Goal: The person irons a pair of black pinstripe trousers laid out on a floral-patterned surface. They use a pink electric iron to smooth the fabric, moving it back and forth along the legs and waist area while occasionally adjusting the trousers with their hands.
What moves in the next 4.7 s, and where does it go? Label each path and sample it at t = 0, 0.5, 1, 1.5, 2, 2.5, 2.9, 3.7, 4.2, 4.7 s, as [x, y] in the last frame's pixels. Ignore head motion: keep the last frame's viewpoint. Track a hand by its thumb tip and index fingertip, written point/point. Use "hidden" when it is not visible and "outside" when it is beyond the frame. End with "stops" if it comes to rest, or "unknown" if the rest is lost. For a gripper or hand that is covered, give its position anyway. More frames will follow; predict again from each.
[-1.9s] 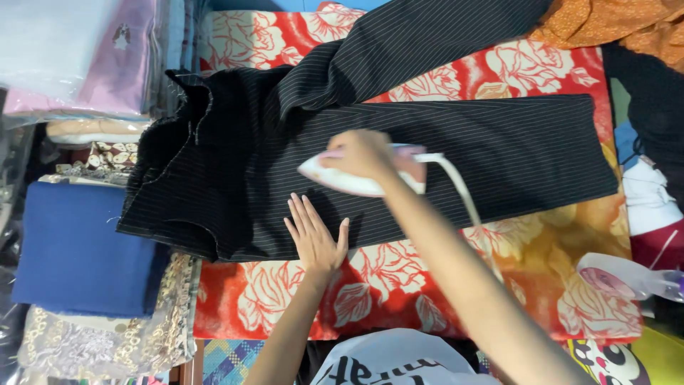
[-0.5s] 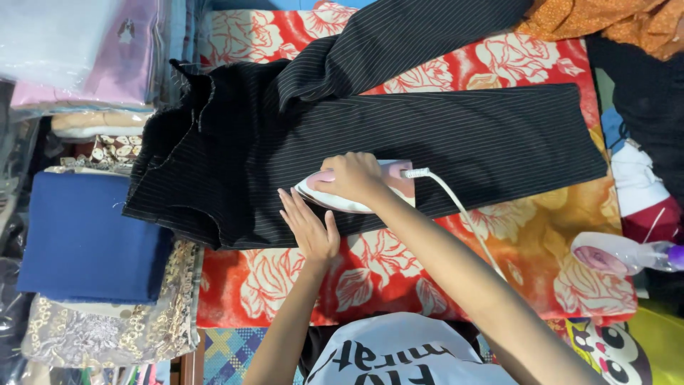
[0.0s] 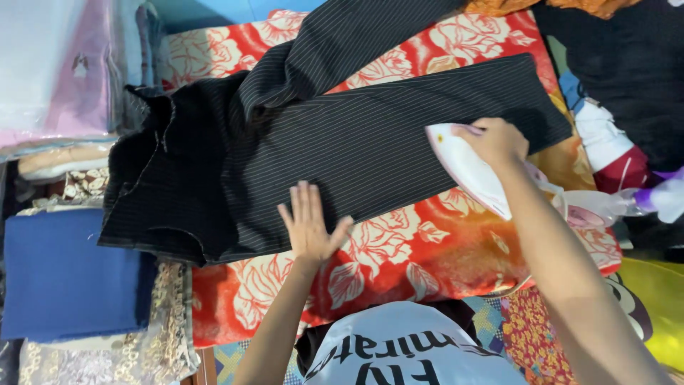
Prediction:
pink and white electric iron: [476, 166] [530, 222] [533, 222] [533, 222] [533, 222] [525, 224] [431, 213] [408, 188] [369, 156] [348, 141]
black pinstripe trousers: [294, 150] [294, 150] [298, 151] [281, 166] [278, 181] [284, 166] stops
left hand: [345, 221]/[315, 189] [320, 224]/[326, 199] [294, 205]/[306, 186] [166, 227]/[182, 201] [259, 231]/[263, 189] [245, 153]/[220, 135] [331, 208]/[313, 182] [327, 205]/[300, 182] [338, 212]/[296, 181] [337, 212]/[295, 182]
right hand: [457, 133]/[468, 133] [545, 181]/[556, 184] [423, 194]/[421, 170] [451, 188]/[439, 170] [472, 222]/[455, 195] [537, 214]/[552, 206] [443, 214]/[432, 190] [412, 177]/[418, 171] [372, 148]/[380, 137] [347, 122]/[354, 121]

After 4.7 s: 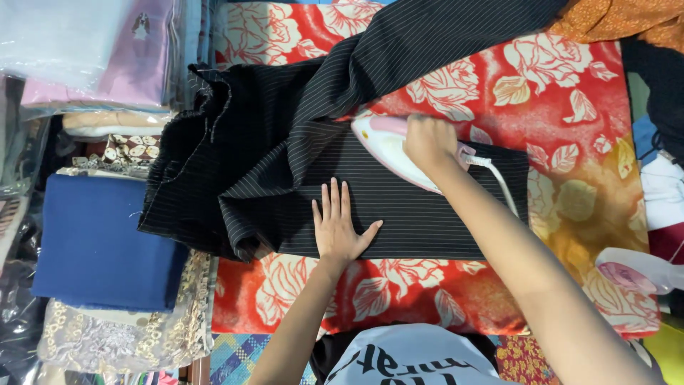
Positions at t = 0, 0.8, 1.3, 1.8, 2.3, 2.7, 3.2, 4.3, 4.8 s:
pink and white electric iron: [406, 152] [428, 177] [409, 171] [490, 201] [490, 237] [487, 196] [465, 173] [515, 185] [500, 197]
left hand: [381, 225]/[344, 184] [375, 219]/[338, 186] [373, 216]/[337, 185] [403, 207]/[384, 174] [407, 209]/[388, 178] [419, 219]/[389, 178] stops
right hand: [411, 132]/[416, 132] [432, 166]/[437, 156] [412, 158]/[419, 154] [496, 195]/[508, 185] [502, 238]/[505, 222] [496, 183]/[510, 175] [470, 159]/[483, 154] [524, 167]/[538, 168] [509, 179]/[524, 174]

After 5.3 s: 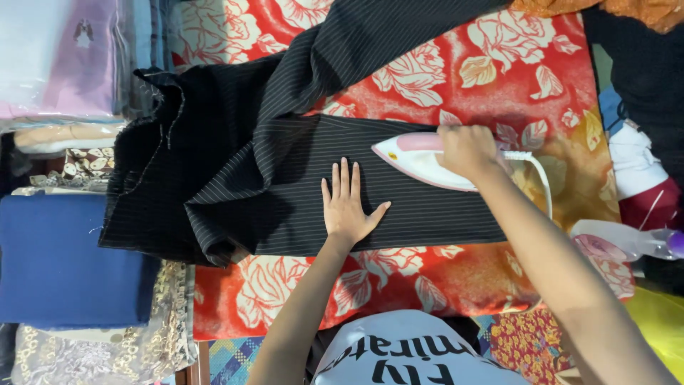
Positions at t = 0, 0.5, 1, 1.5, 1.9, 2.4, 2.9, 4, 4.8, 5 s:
pink and white electric iron: [433, 160] [380, 134] [405, 206] [477, 179] [493, 172] [473, 171] [423, 158] [402, 217] [441, 190] [392, 209]
left hand: [389, 203]/[356, 164] [380, 191]/[343, 161] [313, 155]/[316, 149] [411, 197]/[393, 165] [410, 198]/[393, 167] [407, 199]/[385, 166] [355, 205]/[310, 170] [334, 196]/[303, 170] [334, 196]/[306, 171] [321, 200]/[299, 176]
right hand: [439, 146]/[451, 137] [384, 118]/[392, 115] [409, 202]/[409, 190] [481, 170]/[496, 162] [495, 159]/[511, 153] [475, 160]/[490, 153] [424, 147]/[439, 137] [404, 217]/[404, 205] [444, 182]/[451, 167] [393, 202]/[393, 188]

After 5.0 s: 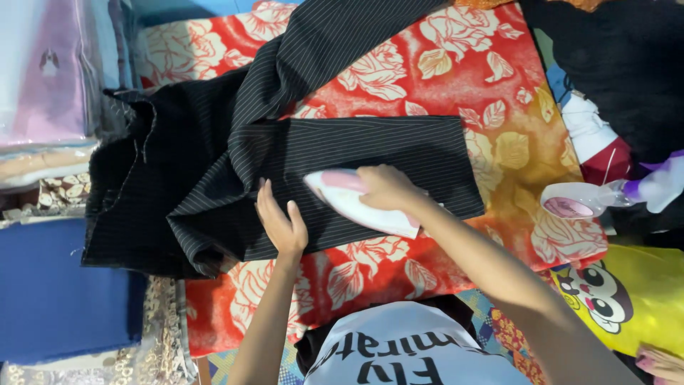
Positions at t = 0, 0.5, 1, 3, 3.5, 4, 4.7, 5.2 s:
pink and white electric iron: [363, 200] [508, 176] [531, 197] stops
black pinstripe trousers: [278, 158] [278, 158] [282, 150] [380, 102] [376, 123] stops
clear spray bottle with purple nozzle: [609, 196] [609, 196] [609, 196] [609, 196] [609, 196] [609, 196] [628, 220] [518, 255]
left hand: [295, 201]/[270, 180] [351, 244]/[331, 199] [341, 215]/[355, 195] [262, 191]/[265, 170] [288, 250]/[275, 214] [259, 192]/[239, 204] [253, 193]/[247, 204] [245, 195]/[245, 207]
right hand: [365, 195]/[365, 182] [511, 161]/[524, 156] [433, 220]/[438, 189] unknown

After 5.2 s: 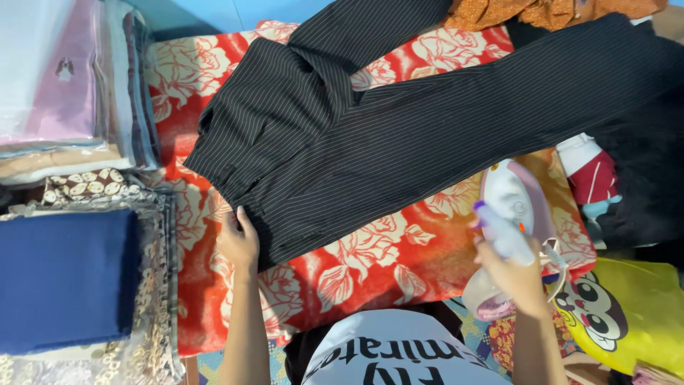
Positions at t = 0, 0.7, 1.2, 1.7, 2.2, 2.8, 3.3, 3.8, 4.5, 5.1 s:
pink and white electric iron: [516, 209] [516, 209] [516, 209] [516, 209] [513, 260] [519, 143] [476, 167] [443, 173] [356, 186] [387, 174]
clear spray bottle with purple nozzle: [500, 262] [507, 283] [640, 228] [584, 207] stops
right hand: [472, 240]/[470, 217] [499, 266]/[502, 236] outside [590, 231]/[615, 243] [521, 246]/[532, 231] [526, 122]/[532, 108] [479, 139]/[483, 145] [441, 152]/[452, 161] [346, 171]/[359, 179] [381, 163]/[388, 167]

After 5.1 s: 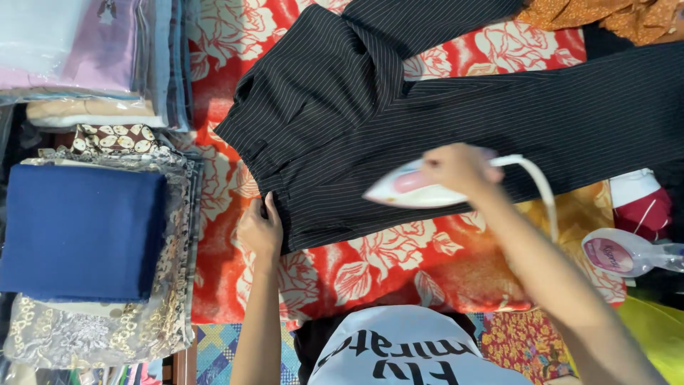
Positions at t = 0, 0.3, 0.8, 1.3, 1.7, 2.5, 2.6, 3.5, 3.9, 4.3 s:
pink and white electric iron: [432, 180] [508, 179] [443, 192] [372, 189] [372, 195] [442, 153] [428, 149] [360, 157] [365, 161] [498, 162]
left hand: [270, 196]/[265, 211] [268, 196]/[264, 217] [270, 196]/[265, 210] [267, 196]/[263, 210] [273, 190]/[260, 204] [264, 187]/[257, 189] stops
right hand: [427, 166]/[431, 170] [523, 147]/[527, 153] [443, 169]/[450, 180] [363, 167]/[375, 178] [356, 181]/[371, 189] [443, 131]/[452, 138] [424, 126]/[438, 140] [345, 138]/[358, 151] [346, 145]/[354, 151] [507, 132]/[513, 137]

